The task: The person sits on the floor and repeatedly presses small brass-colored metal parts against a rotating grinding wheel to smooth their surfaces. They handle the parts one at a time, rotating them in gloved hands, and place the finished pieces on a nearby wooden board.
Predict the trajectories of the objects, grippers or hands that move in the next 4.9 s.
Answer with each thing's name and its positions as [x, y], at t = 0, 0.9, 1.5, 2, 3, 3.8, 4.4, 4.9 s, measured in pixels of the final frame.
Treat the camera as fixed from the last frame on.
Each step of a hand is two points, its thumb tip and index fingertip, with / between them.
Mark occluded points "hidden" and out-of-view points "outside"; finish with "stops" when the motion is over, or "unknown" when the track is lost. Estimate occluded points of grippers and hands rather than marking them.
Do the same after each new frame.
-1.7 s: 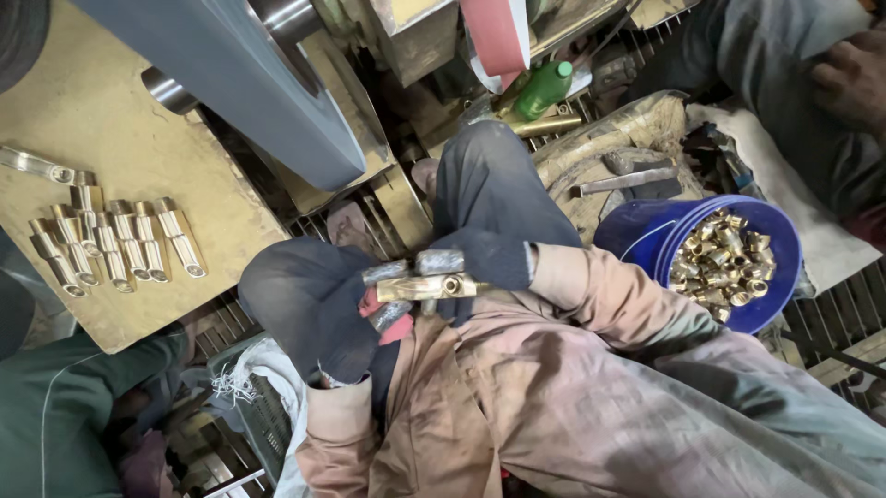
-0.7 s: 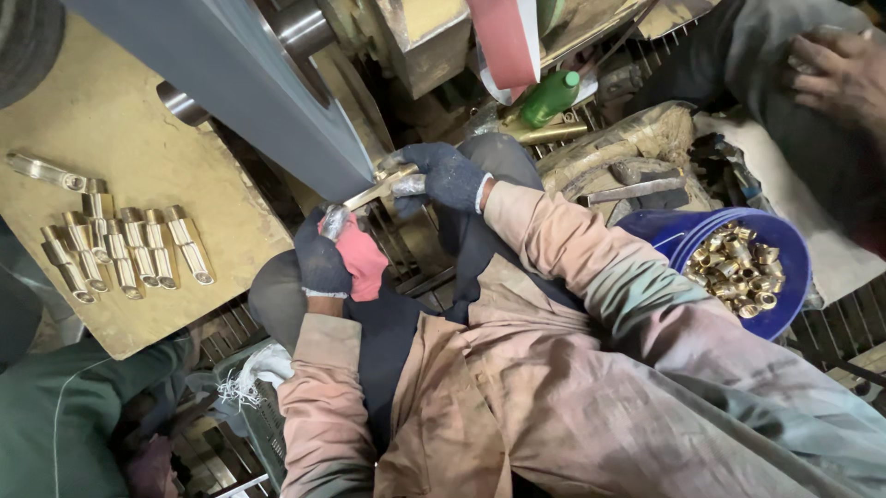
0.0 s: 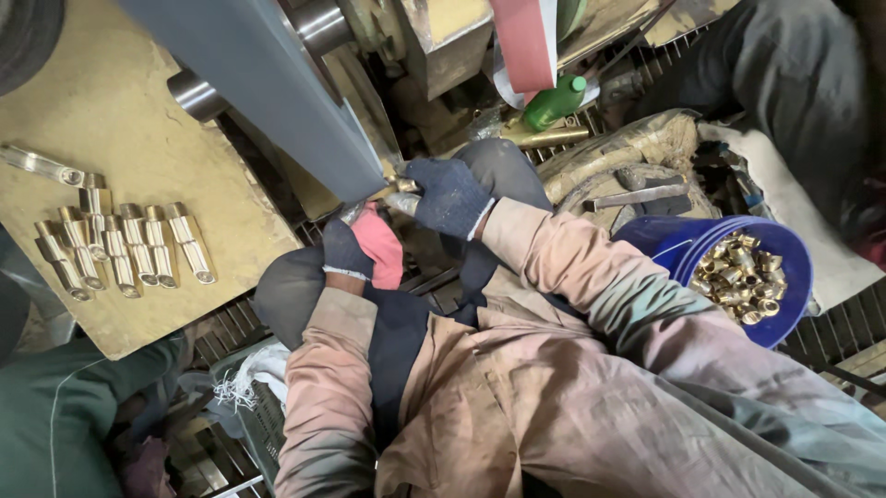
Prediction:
brass tap body: [383, 192] [344, 223] [346, 212] [359, 206] [421, 281] [375, 192] [372, 196] [416, 246]
pink cloth rag: [378, 246] [333, 283] [347, 274] [368, 262] [402, 340] [367, 265] [373, 259] [384, 300]
left hand: [360, 200]/[370, 198] [316, 244]/[303, 239] [309, 236]/[315, 225] [340, 236]/[341, 236] [377, 310]/[363, 285] [346, 221]/[346, 214] [351, 214]/[355, 205] [379, 270]/[380, 256]
right hand: [394, 202]/[400, 169] [390, 216]/[379, 210] [377, 194]/[366, 200] [363, 198]/[346, 201] [452, 285]/[428, 253] [399, 186]/[389, 175] [399, 176]/[400, 179] [445, 262]/[425, 226]

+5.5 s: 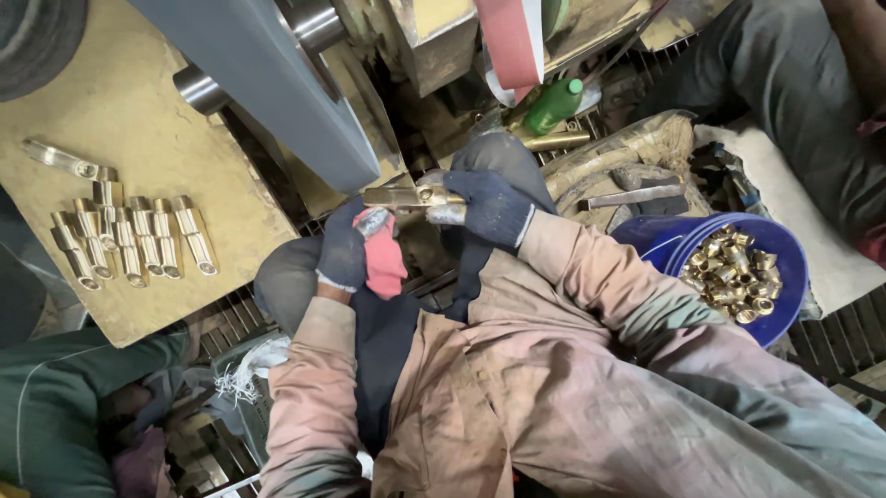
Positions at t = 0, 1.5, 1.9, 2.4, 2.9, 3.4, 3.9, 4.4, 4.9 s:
brass tap body: [410, 198] [386, 191] [402, 187] [402, 184] [393, 190] [394, 191] [422, 207] [449, 270] [441, 274]
pink cloth rag: [382, 255] [381, 245] [393, 244] [392, 243] [385, 244] [387, 246] [388, 261] [407, 320] [409, 312]
left hand: [374, 214]/[384, 206] [383, 213]/[386, 200] [396, 213]/[399, 198] [395, 213]/[397, 196] [390, 213]/[391, 195] [389, 213]/[386, 193] [395, 232]/[393, 208] [413, 295]/[408, 264] [414, 290]/[408, 263]
right hand: [433, 220]/[424, 185] [401, 188]/[403, 173] [420, 185]/[426, 168] [418, 180]/[421, 172] [405, 179]/[410, 177] [410, 181]/[420, 175] [446, 220]/[436, 195] [495, 263]/[464, 248] [462, 296]/[439, 261]

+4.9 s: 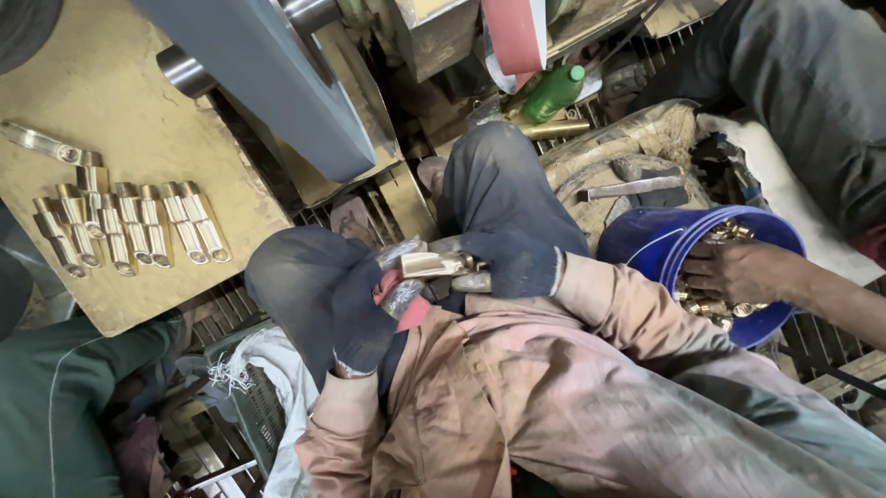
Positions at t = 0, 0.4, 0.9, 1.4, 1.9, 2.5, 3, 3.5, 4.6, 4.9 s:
brass tap body: [438, 264] [392, 214] [385, 207] [386, 207] [402, 254] [356, 289] [278, 365] [369, 371] hidden hidden
pink cloth rag: [404, 303] [376, 257] [377, 248] [375, 247] [388, 274] [346, 325] [301, 390] hidden [321, 324] [297, 337]
left hand: [410, 281]/[403, 253] [377, 221]/[374, 203] [365, 203]/[368, 195] [367, 203]/[367, 198] [408, 275]/[386, 260] [371, 319]/[333, 304] [278, 370]/[270, 374] [369, 382]/[366, 390] [327, 332]/[312, 316] [313, 344]/[288, 318]
right hand: [458, 287]/[435, 251] [405, 250]/[406, 222] [397, 236]/[389, 210] [394, 239]/[390, 218] [415, 275]/[406, 252] [414, 264]/[408, 240] [427, 251]/[416, 233] [444, 239]/[433, 228] [428, 238]/[422, 223] [423, 242]/[417, 226]

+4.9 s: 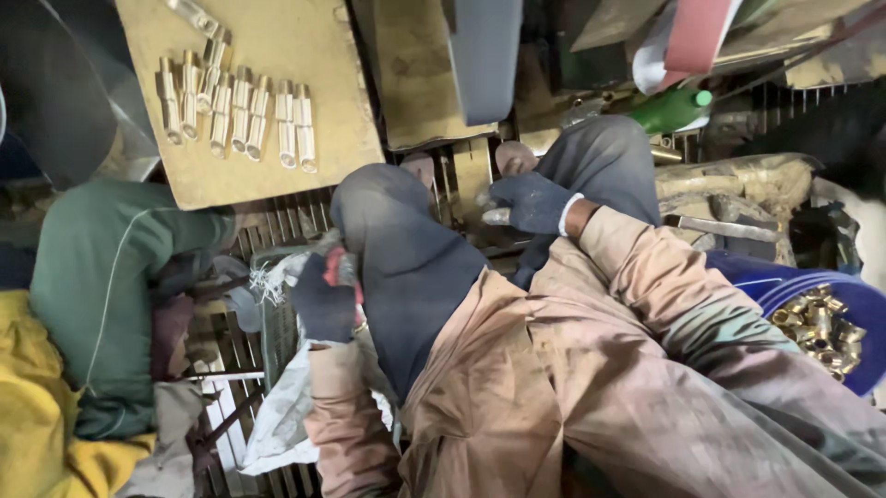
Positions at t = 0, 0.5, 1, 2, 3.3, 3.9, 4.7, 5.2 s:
brass tap body: [305, 127] [303, 107] [312, 106] [343, 191] [488, 137] [486, 133] [493, 136] [477, 142]
pink cloth rag: [339, 270] [298, 121] [312, 158] [343, 239] [438, 196] [440, 199] [439, 199] [447, 199]
left hand: [352, 282]/[337, 250] [306, 123]/[296, 114] [305, 123]/[304, 115] [353, 203]/[351, 193] [445, 156]/[447, 162] [445, 147]/[447, 144] [447, 151]/[451, 150] [477, 164]/[475, 156]
right hand: [488, 218]/[486, 202] [480, 217]/[482, 205] [477, 221]/[481, 209] [471, 228]/[464, 209] [514, 133]/[505, 116] [510, 121]/[505, 120] [513, 132]/[506, 122] [495, 141]/[514, 140]

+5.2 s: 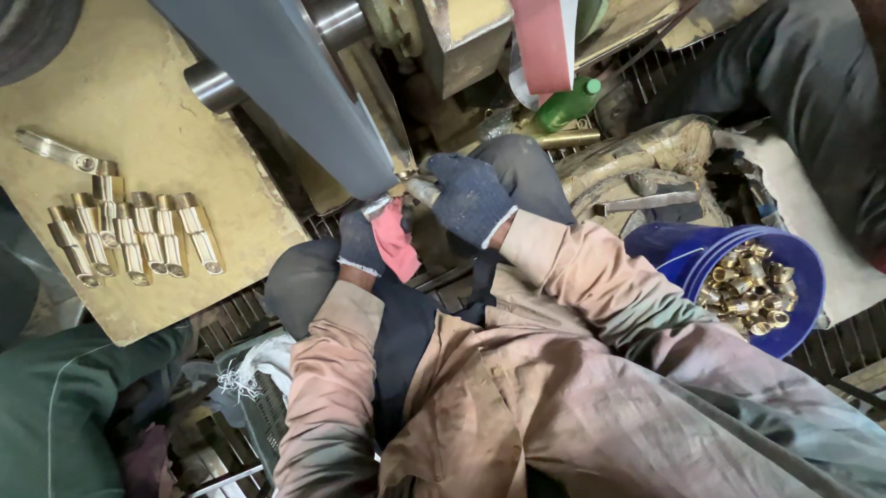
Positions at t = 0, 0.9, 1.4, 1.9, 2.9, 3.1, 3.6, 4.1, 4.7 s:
brass tap body: [395, 191] [375, 202] [377, 194] [368, 202] [443, 270] [450, 294] [409, 228] [392, 186] [392, 188]
pink cloth rag: [393, 241] [358, 261] [369, 253] [378, 254] [388, 293] [402, 319] [381, 287] [367, 249] [392, 239]
left hand: [410, 199]/[407, 191] [335, 214]/[354, 210] [332, 201]/[353, 198] [360, 220]/[354, 205] [370, 276]/[385, 264] [376, 282]/[390, 275] [360, 256]/[368, 238] [333, 192]/[354, 199] [367, 191]/[385, 195]
right hand: [412, 185]/[431, 177] [414, 201]/[409, 180] [412, 173]/[403, 170] [389, 166]/[379, 171] [445, 249]/[432, 271] [459, 272]/[438, 294] [448, 232]/[421, 209] [415, 187]/[398, 166] [406, 199]/[406, 163]

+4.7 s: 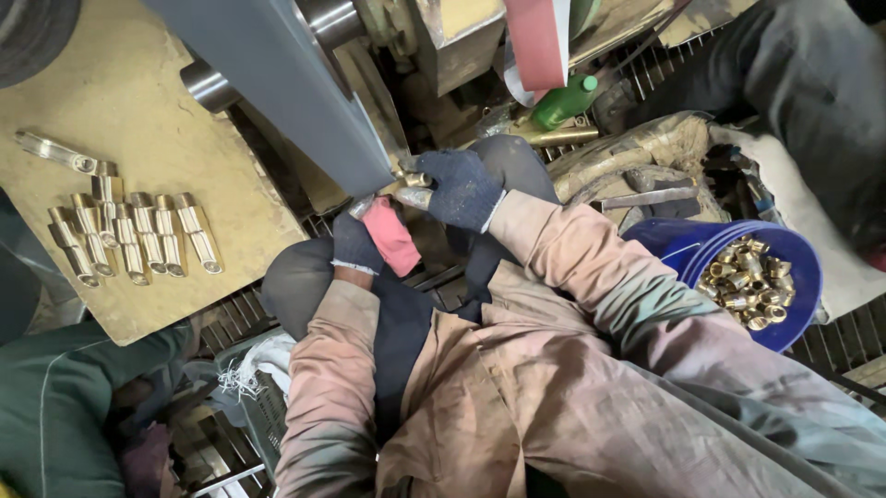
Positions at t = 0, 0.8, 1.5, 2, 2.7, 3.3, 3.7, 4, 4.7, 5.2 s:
brass tap body: [390, 187] [377, 232] [357, 206] [365, 202] [411, 271] [432, 282] [405, 229] [384, 188] [380, 189] [426, 235]
pink cloth rag: [390, 238] [356, 284] [355, 263] [373, 252] [400, 333] [409, 340] [384, 293] [374, 255] [378, 254] [390, 281]
left hand: [365, 190]/[384, 194] [342, 251]/[355, 249] [316, 224]/[322, 214] [350, 216]/[342, 224] [374, 302]/[367, 278] [374, 301]/[365, 276] [377, 265]/[375, 243] [350, 212]/[360, 208] [350, 210]/[365, 204] [369, 250]/[384, 236]
right hand: [404, 198]/[404, 161] [422, 237]/[402, 207] [386, 189]/[374, 194] [371, 184]/[353, 185] [454, 255]/[426, 230] [462, 286]/[438, 252] [435, 234]/[416, 206] [407, 181]/[398, 170] [401, 174]/[398, 168] [453, 262]/[436, 219]

